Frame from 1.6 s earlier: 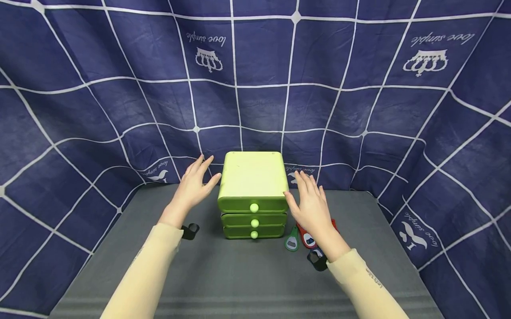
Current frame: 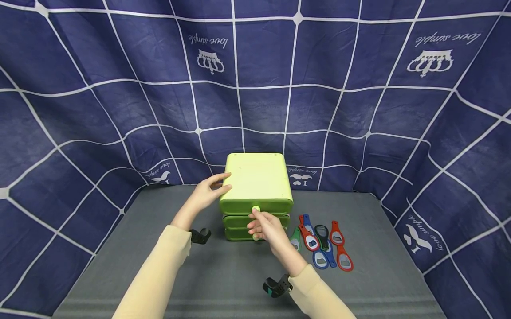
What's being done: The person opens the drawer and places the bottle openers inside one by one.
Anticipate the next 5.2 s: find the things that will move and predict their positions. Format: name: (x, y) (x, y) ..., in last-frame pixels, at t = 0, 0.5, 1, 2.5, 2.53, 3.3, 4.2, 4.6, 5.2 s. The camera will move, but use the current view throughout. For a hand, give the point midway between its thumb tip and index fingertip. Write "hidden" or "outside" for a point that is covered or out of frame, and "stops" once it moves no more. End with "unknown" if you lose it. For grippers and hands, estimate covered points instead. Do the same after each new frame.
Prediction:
top green drawer: (255, 206) (256, 207) (256, 212) (255, 222) stops
black bottle opener: (323, 237) (323, 237) (323, 237) (323, 237) (323, 237) (323, 237) (322, 232) (325, 220) (283, 193)
right hand: (247, 215) (247, 212) (247, 222) (254, 250) (256, 252) (330, 240) (324, 245) (328, 228) (289, 200)

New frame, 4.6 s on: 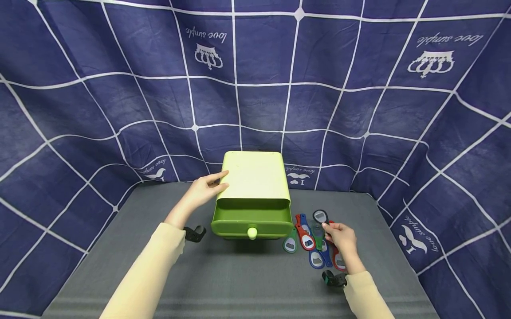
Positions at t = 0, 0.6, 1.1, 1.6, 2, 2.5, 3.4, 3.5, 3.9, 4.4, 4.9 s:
black bottle opener: (323, 221) (281, 194) (253, 213) (251, 217) stops
red bottle opener: (306, 238) (306, 238) (306, 238) (306, 238) (306, 238) (306, 238) (306, 236) (306, 236) (305, 237) (309, 226) (311, 196)
right hand: (325, 229) (287, 200) (257, 210) (256, 215) (266, 209) (305, 200) (304, 242) (304, 243) (304, 244) (308, 232) (311, 197)

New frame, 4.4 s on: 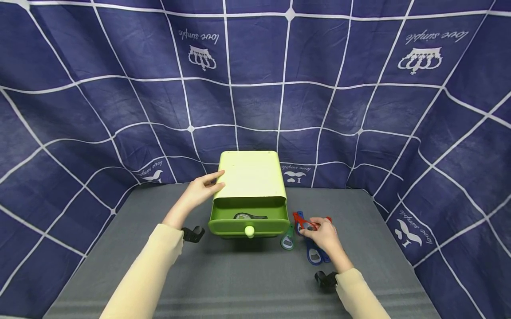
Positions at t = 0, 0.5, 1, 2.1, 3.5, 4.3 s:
red bottle opener: (306, 223) (306, 192) (261, 206) (261, 220) stops
right hand: (305, 229) (306, 194) (260, 207) (268, 199) (331, 230) (330, 235)

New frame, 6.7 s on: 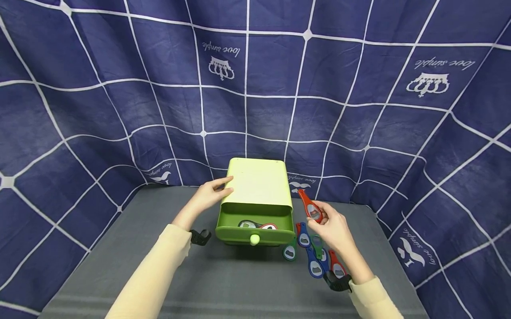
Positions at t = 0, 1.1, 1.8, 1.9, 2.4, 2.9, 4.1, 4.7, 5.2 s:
top green drawer: (255, 229) (255, 229) (255, 229) (255, 229) (255, 229) (256, 229) (257, 211) stops
red bottle opener: (311, 206) (256, 217) (249, 223) (249, 223) (249, 223) (249, 223) hidden hidden hidden
right hand: (309, 214) (256, 220) (261, 216) (262, 216) (243, 257) (244, 248) (247, 219) (248, 218) (249, 236)

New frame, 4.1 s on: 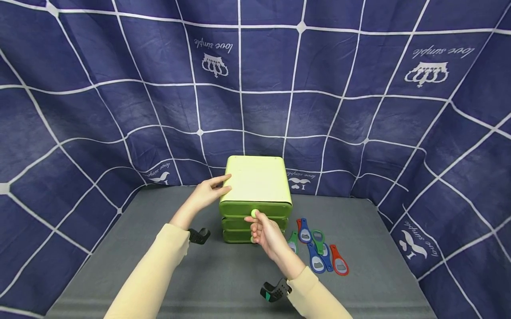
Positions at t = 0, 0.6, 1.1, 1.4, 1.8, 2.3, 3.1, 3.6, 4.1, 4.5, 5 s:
middle green drawer: (244, 226) (244, 226) (244, 226) (257, 224) (256, 225) (255, 232) (254, 245) stops
right hand: (245, 217) (246, 216) (248, 234) (248, 231) (248, 230) (247, 243) (244, 274) (243, 281) (244, 287) (288, 283) (318, 235)

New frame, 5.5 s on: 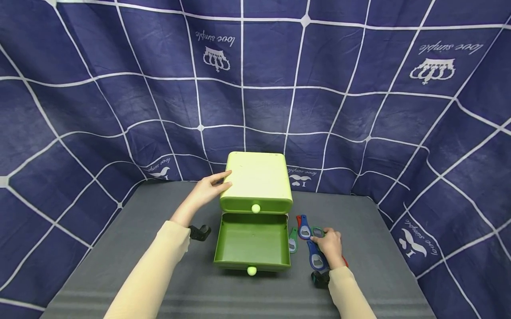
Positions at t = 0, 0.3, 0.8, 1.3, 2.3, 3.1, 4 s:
green bottle opener: (318, 236) (316, 236) (318, 236) (319, 233) (253, 245) (251, 251) (251, 251)
right hand: (319, 238) (318, 241) (321, 242) (322, 240) (252, 249) (255, 244) (331, 240)

